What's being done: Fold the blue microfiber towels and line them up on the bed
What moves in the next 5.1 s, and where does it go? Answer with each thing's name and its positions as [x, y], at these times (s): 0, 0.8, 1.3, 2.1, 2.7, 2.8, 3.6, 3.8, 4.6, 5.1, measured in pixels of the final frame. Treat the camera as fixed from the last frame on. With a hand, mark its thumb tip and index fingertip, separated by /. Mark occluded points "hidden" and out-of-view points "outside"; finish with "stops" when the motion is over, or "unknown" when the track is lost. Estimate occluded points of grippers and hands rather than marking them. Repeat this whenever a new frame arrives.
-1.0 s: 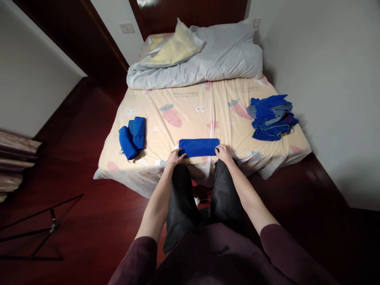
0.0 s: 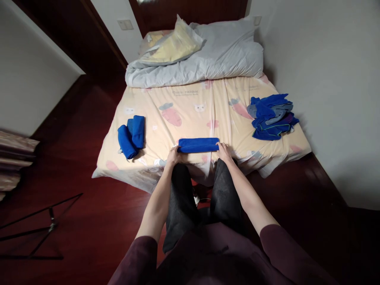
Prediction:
left hand: [178, 154]/[181, 147] [175, 148]/[176, 145] [176, 149]/[176, 146] [176, 150]/[176, 147] [177, 150]/[176, 148] [178, 150]/[178, 147] [180, 156]/[184, 145] [179, 153]/[183, 143] [197, 156]/[195, 154] unknown

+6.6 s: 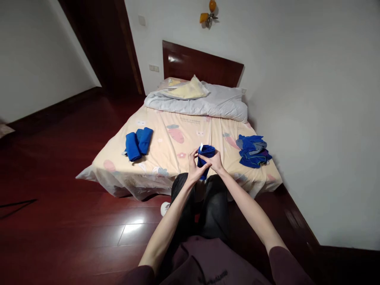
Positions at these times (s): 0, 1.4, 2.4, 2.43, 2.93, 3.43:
blue microfiber towel: [205, 158] [153, 138] [154, 139] [154, 139] [154, 137] [155, 140]
left hand: [210, 162]/[199, 149] [157, 154]/[153, 150] [157, 153]/[154, 149] [157, 153]/[154, 149] [160, 153]/[143, 143] [159, 150]/[145, 140]
right hand: [199, 154]/[202, 151] [141, 135]/[147, 133] [142, 134]/[149, 131] [142, 134]/[149, 131] [144, 132]/[156, 120] [145, 131]/[157, 119]

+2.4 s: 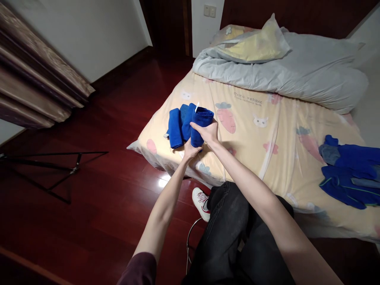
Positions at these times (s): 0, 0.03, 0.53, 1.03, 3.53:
blue microfiber towel: [356, 157] [356, 157] [356, 157] [356, 157] [312, 167]
left hand: [202, 146]/[198, 138] [202, 146]/[198, 138] [206, 148]/[188, 130] [207, 146]/[191, 128] [241, 240]/[244, 226]
right hand: [190, 122]/[199, 116] [190, 122]/[199, 116] [193, 118]/[214, 99] [196, 119]/[216, 99] [318, 194]/[308, 185]

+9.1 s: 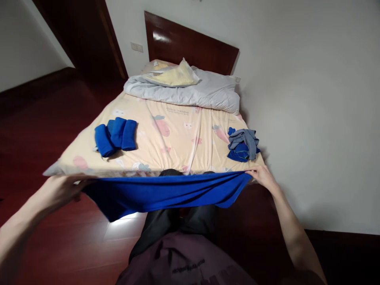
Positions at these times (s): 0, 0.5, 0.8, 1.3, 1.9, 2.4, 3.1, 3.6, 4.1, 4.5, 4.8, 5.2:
blue microfiber towel: [169, 192] [170, 160] [176, 178] [180, 157] [184, 130] [183, 146] [178, 151] stops
left hand: [87, 172]/[95, 174] [77, 160]/[84, 158] [67, 177]/[82, 174] [123, 127]/[124, 128] [131, 128]/[136, 126] [139, 158]/[143, 157] [126, 166]/[133, 165] [170, 154]/[170, 148] [169, 154]/[169, 148] [156, 151]/[153, 145] [155, 151]/[153, 144] [155, 148]/[153, 142]
right hand: [246, 172]/[244, 171] [253, 159]/[250, 159] [253, 174]/[250, 174] [238, 137]/[235, 137] [234, 141]/[231, 139] [222, 163]/[218, 163] [222, 167]/[218, 167] [176, 153]/[172, 148] [200, 154]/[197, 150] [213, 155]/[209, 150] stops

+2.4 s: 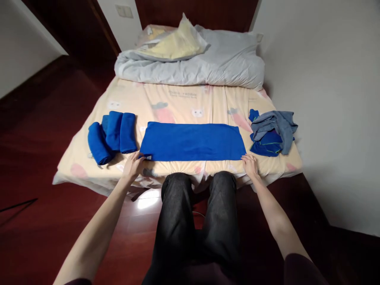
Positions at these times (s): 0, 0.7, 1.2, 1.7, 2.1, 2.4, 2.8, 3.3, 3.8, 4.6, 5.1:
blue microfiber towel: [193, 142] [188, 149] [186, 149] [187, 149] [187, 149] [187, 148] [188, 148] [186, 150] [180, 151] [187, 149] [191, 147]
left hand: [142, 162]/[148, 160] [129, 174]/[137, 171] [178, 154]/[178, 145] [177, 154]/[176, 145] [161, 151]/[157, 143] [160, 151]/[156, 142] [160, 147]/[157, 139] [154, 135]/[149, 131] [151, 134]/[146, 129] [154, 137]/[149, 131] [148, 164]/[144, 153]
right hand: [244, 161]/[239, 160] [245, 166]/[239, 165] [186, 152]/[180, 145] [216, 151]/[211, 145] [231, 150]/[227, 144] [232, 149]/[228, 144] [231, 149]/[228, 144] [231, 149]/[227, 143] [229, 147]/[227, 142] [223, 138]/[227, 131] [233, 157]/[235, 148]

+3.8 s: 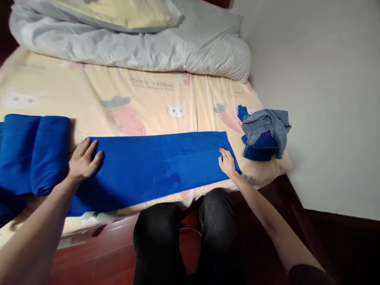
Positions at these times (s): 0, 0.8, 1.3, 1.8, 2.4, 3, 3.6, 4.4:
blue microfiber towel: [157, 169] [167, 165] [173, 162] [173, 162] [173, 162] [173, 162] [173, 162] [168, 162]
left hand: [104, 150]/[96, 141] [110, 156]/[100, 145] [104, 203]/[93, 186] [89, 216]/[96, 202] [56, 195]/[77, 173] [176, 220]/[179, 205] [179, 197]/[182, 193] [178, 192]/[184, 186]
right hand: [222, 155]/[218, 149] [213, 144]/[216, 134] [227, 168]/[228, 156] [232, 180]/[232, 168] [229, 182]/[225, 171] [230, 181]/[225, 174] [176, 148]/[171, 146] [164, 132]/[169, 134]

